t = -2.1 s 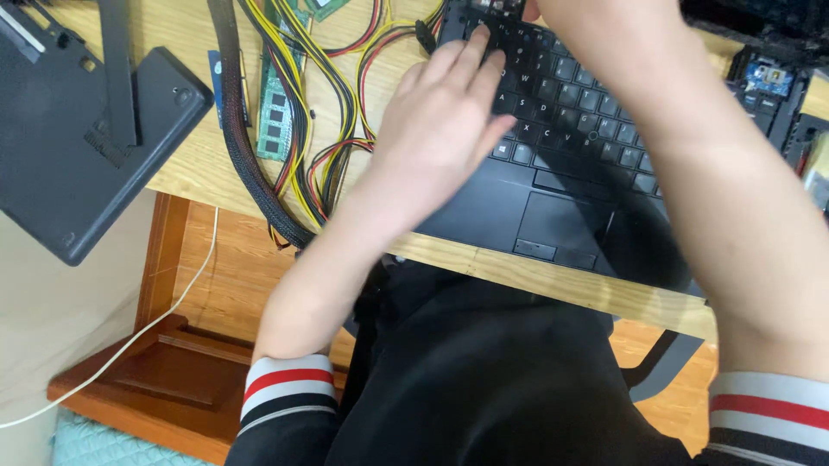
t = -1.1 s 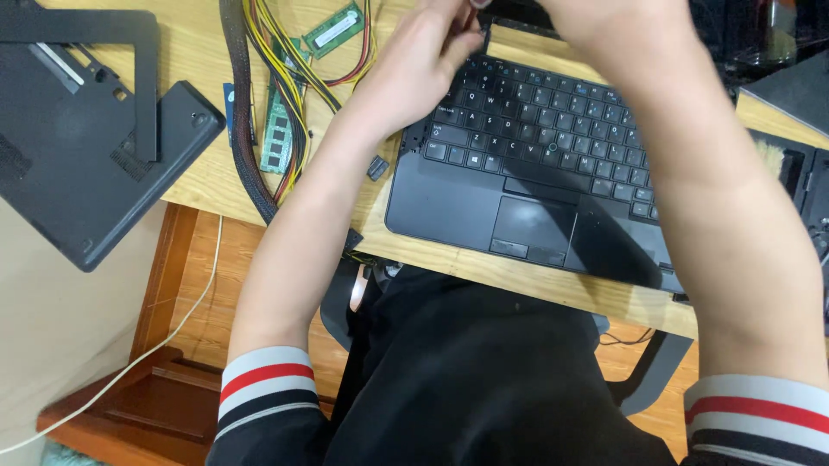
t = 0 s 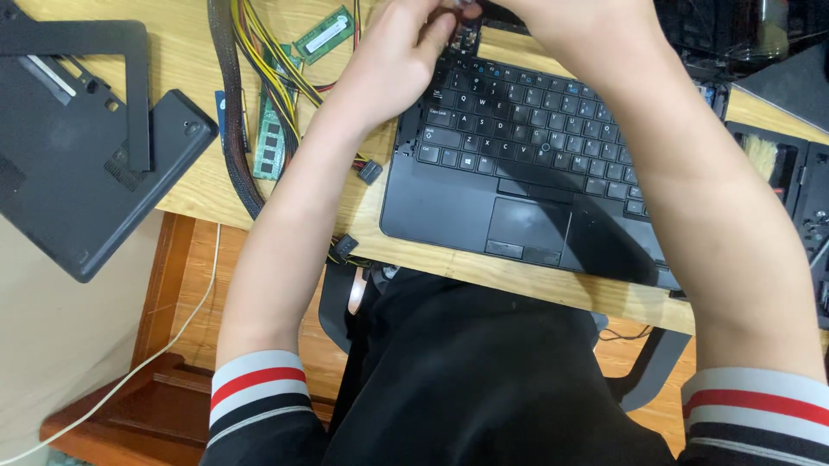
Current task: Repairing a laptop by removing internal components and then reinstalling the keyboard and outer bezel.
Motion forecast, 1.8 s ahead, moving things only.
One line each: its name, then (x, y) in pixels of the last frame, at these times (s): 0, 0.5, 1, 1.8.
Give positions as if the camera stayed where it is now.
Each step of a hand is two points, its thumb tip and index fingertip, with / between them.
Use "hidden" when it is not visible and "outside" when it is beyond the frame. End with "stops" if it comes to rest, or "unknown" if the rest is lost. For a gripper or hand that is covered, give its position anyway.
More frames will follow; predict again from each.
left hand: (448, 19)/(464, 6) (470, 32)/(465, 21) (454, 29)/(468, 20) (464, 38)/(459, 28)

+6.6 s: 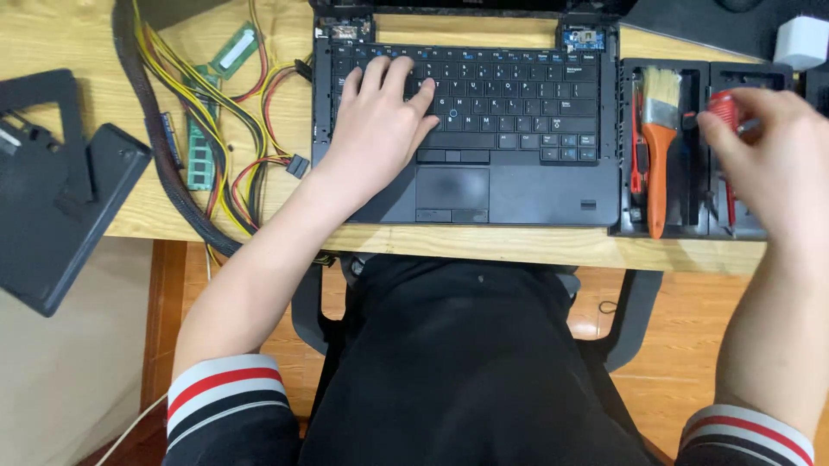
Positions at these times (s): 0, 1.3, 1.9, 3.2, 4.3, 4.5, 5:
black U-shaped keyboard bezel: (26, 92) (26, 92) (26, 92) (26, 92) (7, 76) (19, 96) outside
left hand: (431, 127)/(429, 84) (380, 101)/(385, 65) (360, 98)/(366, 60) (405, 132)/(409, 100) (88, 92)/(55, 99) (61, 92)/(34, 97) (31, 108)/outside
right hand: (703, 125)/(732, 108) (419, 100)/(409, 60) (405, 151)/(400, 103) (458, 172)/(461, 127) (474, 156)/(475, 111) (478, 157)/(478, 115) (471, 158)/(474, 116)

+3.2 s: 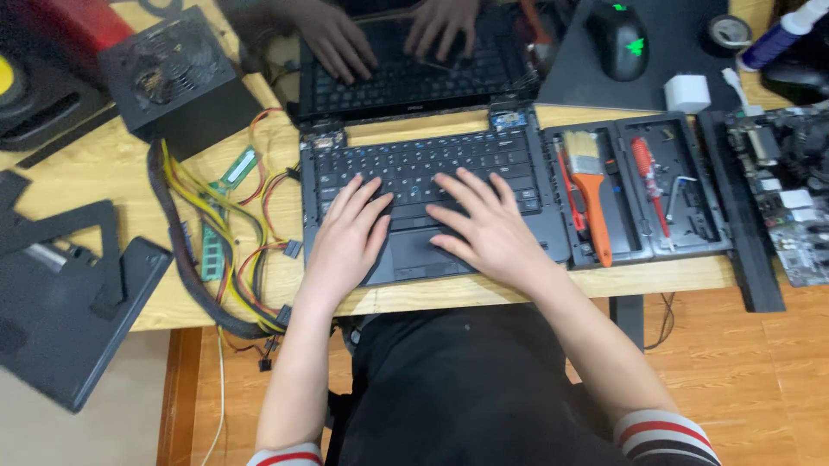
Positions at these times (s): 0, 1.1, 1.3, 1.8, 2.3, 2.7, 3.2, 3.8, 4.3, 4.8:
black U-shaped keyboard bezel: (32, 233) (99, 218) (108, 230) outside (121, 176) (331, 211) (484, 110) (430, 136) (434, 130) (421, 128)
left hand: (386, 221)/(387, 197) (145, 226)/(119, 235) (125, 229)/(105, 235) (112, 238)/(80, 237) (392, 263)/(378, 248) (471, 300)/(466, 257) (284, 176)/(270, 146) (317, 206)/(307, 171) (316, 208)/(304, 169) (309, 208)/(302, 171)
right hand: (434, 246)/(431, 211) (445, 232)/(439, 198) (449, 233)/(443, 201) (444, 235)/(440, 202) (443, 267)/(424, 241) (537, 214)/(531, 208) (630, 137)/(632, 143) (598, 139)/(595, 150) (589, 135)/(591, 132) (562, 134)/(559, 143)

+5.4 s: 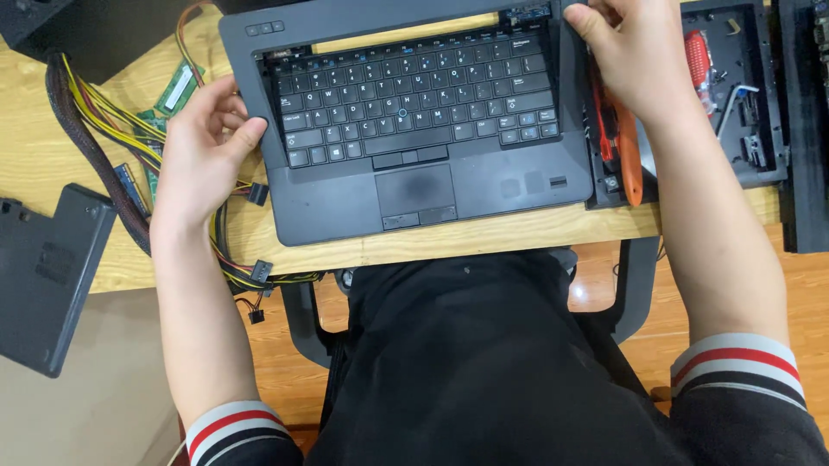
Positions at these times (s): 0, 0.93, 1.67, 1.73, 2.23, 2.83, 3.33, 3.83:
black U-shaped keyboard bezel: (395, 12) (413, 28) (412, 29) (416, 33) (412, 31) (383, 30) (379, 35) (404, 39)
left hand: (265, 125)/(251, 77) (275, 122)/(241, 60) (272, 99)/(271, 59) (273, 97)/(270, 59) (289, 124)/(277, 68) (350, 82)/(336, 33) (329, 89)/(305, 50) (263, 57)/(262, 79)
right hand: (578, 17)/(591, 18) (564, 52)/(572, 13) (572, 68)/(563, 25) (572, 71)/(560, 22) (575, 78)/(567, 20) (410, 62)/(383, 30) (435, 77)/(409, 30) (572, 2)/(579, 10)

